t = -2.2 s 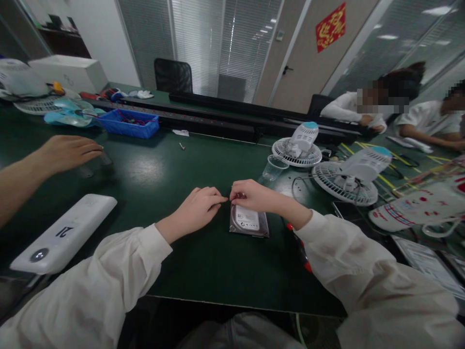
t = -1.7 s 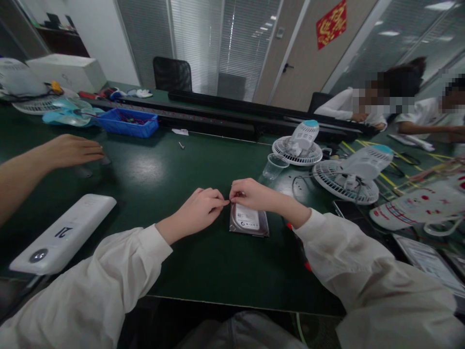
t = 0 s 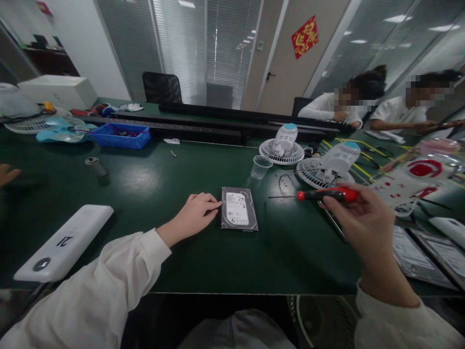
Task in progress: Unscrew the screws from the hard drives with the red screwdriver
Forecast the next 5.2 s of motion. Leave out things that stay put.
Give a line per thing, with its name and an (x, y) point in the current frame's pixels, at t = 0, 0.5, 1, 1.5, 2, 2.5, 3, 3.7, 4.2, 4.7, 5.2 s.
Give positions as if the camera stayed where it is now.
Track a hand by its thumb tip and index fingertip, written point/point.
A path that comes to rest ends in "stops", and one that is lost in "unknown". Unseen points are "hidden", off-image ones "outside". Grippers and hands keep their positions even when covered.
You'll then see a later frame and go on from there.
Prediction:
red and black screwdriver: (314, 195) (283, 167) (261, 168) (244, 167) (243, 167) (241, 169) (237, 171) (235, 170) stops
right hand: (322, 200)/(334, 187) (294, 163)/(311, 140) (269, 158)/(279, 141) (248, 161)/(251, 139) (247, 162)/(248, 139) (246, 163)/(247, 141) (242, 168)/(238, 145) (231, 165)/(236, 152) (232, 151)/(227, 142) (226, 158)/(228, 148) (239, 159)/(233, 142)

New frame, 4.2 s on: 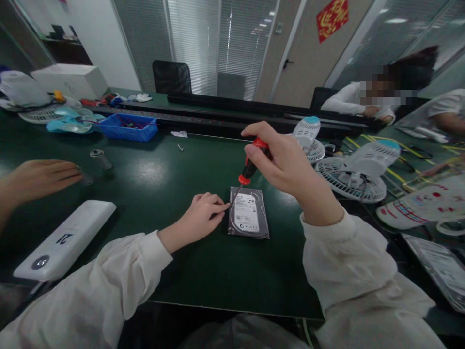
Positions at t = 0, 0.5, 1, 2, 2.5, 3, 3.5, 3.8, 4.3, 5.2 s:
right hand: (245, 149)/(239, 137) (237, 157)/(240, 145) (252, 158)/(246, 137) (249, 156)/(248, 137) (245, 157)/(256, 141) (247, 153)/(256, 152) (255, 151)/(249, 148) (251, 151)/(251, 142) (259, 148)/(254, 143) (256, 155)/(254, 146)

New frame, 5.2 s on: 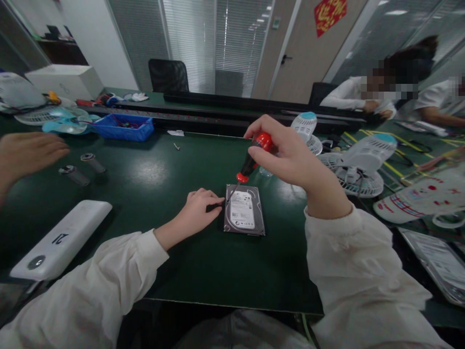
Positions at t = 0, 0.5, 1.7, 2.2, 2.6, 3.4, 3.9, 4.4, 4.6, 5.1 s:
right hand: (248, 151)/(247, 143) (247, 151)/(247, 139) (246, 151)/(251, 142) (253, 151)/(250, 138) (251, 154)/(252, 142) (253, 148)/(254, 140) (257, 153)/(250, 139) (257, 154)/(250, 137) (248, 156)/(251, 140) (251, 149)/(248, 135)

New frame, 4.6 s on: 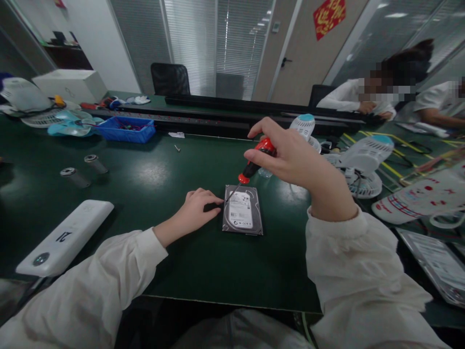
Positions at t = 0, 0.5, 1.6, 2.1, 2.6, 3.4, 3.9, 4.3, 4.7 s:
right hand: (244, 157)/(248, 141) (248, 151)/(246, 137) (242, 167)/(236, 142) (239, 163)/(240, 144) (243, 157)/(246, 148) (250, 155)/(249, 157) (249, 139)/(261, 148) (246, 156)/(250, 142) (250, 159)/(247, 139)

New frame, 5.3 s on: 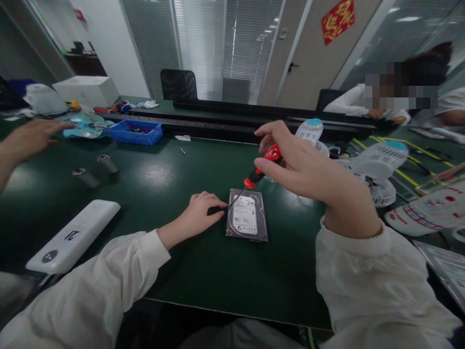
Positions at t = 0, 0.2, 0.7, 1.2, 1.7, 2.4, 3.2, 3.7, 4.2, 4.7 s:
right hand: (256, 163)/(253, 140) (259, 170)/(250, 145) (257, 166)/(253, 143) (259, 166)/(257, 144) (255, 162)/(258, 150) (257, 161)/(258, 143) (254, 168)/(254, 150) (255, 168)/(252, 147) (255, 162)/(255, 147) (258, 176)/(251, 144)

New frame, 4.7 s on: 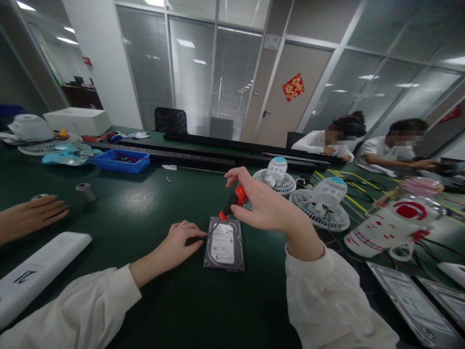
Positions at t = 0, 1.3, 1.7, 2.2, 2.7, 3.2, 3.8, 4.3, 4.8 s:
right hand: (229, 206)/(223, 180) (227, 207)/(215, 182) (230, 198)/(220, 179) (230, 205)/(220, 186) (229, 199)/(223, 180) (229, 193)/(229, 178) (229, 193)/(230, 179) (231, 195)/(233, 185) (233, 203)/(228, 181)

